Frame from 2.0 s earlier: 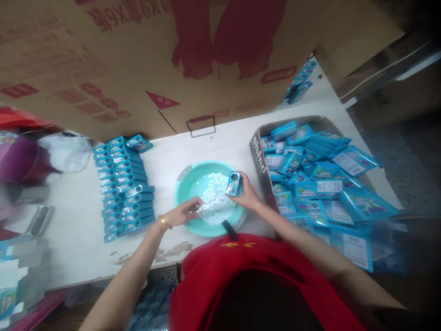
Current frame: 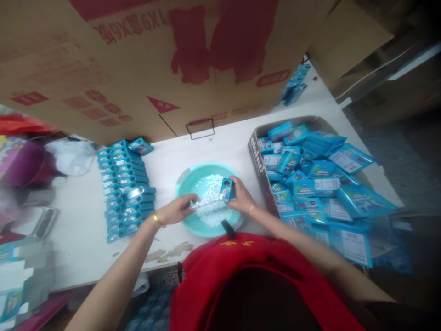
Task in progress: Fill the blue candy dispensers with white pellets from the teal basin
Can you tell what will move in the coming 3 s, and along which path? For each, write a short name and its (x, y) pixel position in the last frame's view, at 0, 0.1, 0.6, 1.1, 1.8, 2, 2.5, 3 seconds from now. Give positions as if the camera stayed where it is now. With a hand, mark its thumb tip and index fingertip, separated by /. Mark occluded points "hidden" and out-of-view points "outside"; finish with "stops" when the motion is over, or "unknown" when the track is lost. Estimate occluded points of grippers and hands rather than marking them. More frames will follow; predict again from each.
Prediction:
blue candy dispenser: (227, 189) (227, 190) (223, 199) (226, 195) (225, 192) (221, 197) (221, 197) (224, 198)
narrow metal scoop: (205, 202) (204, 202) (211, 199) (202, 192) (201, 201) (208, 199) (205, 192) (183, 190)
left hand: (196, 209)/(199, 204) (196, 210)/(199, 205) (203, 206)/(205, 206) (196, 199)/(199, 196) (194, 209)/(196, 205) (200, 205)/(202, 204) (205, 202)/(201, 200) (187, 200)/(182, 196)
right hand: (227, 199)/(229, 177) (227, 199)/(229, 178) (224, 208)/(221, 188) (222, 205)/(226, 183) (224, 202)/(226, 180) (222, 206)/(220, 186) (217, 208)/(222, 185) (217, 208)/(225, 185)

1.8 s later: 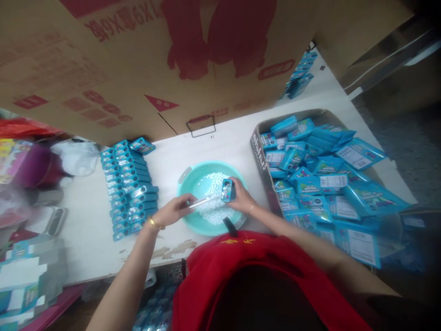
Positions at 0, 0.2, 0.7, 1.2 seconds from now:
narrow metal scoop: (203, 200) (209, 199) (206, 191) (185, 189)
left hand: (195, 208)/(198, 204) (202, 205)/(203, 204) (207, 201)/(203, 199) (188, 199)/(184, 195)
right hand: (226, 201)/(228, 179) (224, 205)/(221, 185) (219, 207)/(224, 183) (219, 206)/(226, 184)

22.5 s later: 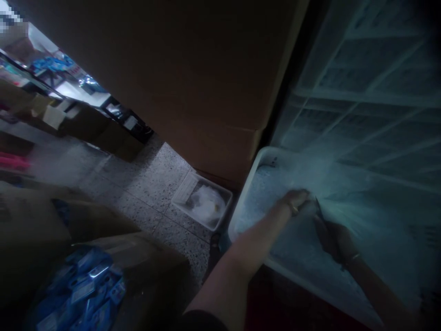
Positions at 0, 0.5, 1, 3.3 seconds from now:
dark scissors: hidden (328, 211) (363, 241) outside
large clear plastic pellet bag: hidden (334, 204) (322, 200) hidden

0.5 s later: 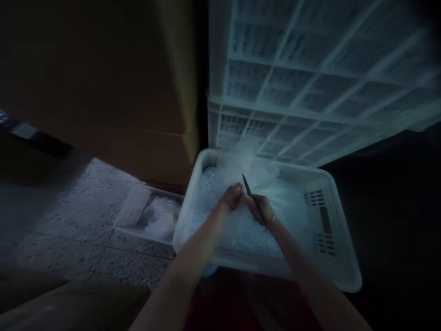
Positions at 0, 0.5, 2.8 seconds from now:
dark scissors: (254, 201) (278, 219) outside
large clear plastic pellet bag: (262, 193) (253, 193) hidden
left hand: (239, 180)/(242, 183) (244, 194)/(240, 192) unknown
right hand: (242, 196)/(250, 210) (276, 206)/(271, 227) outside/(355, 330)

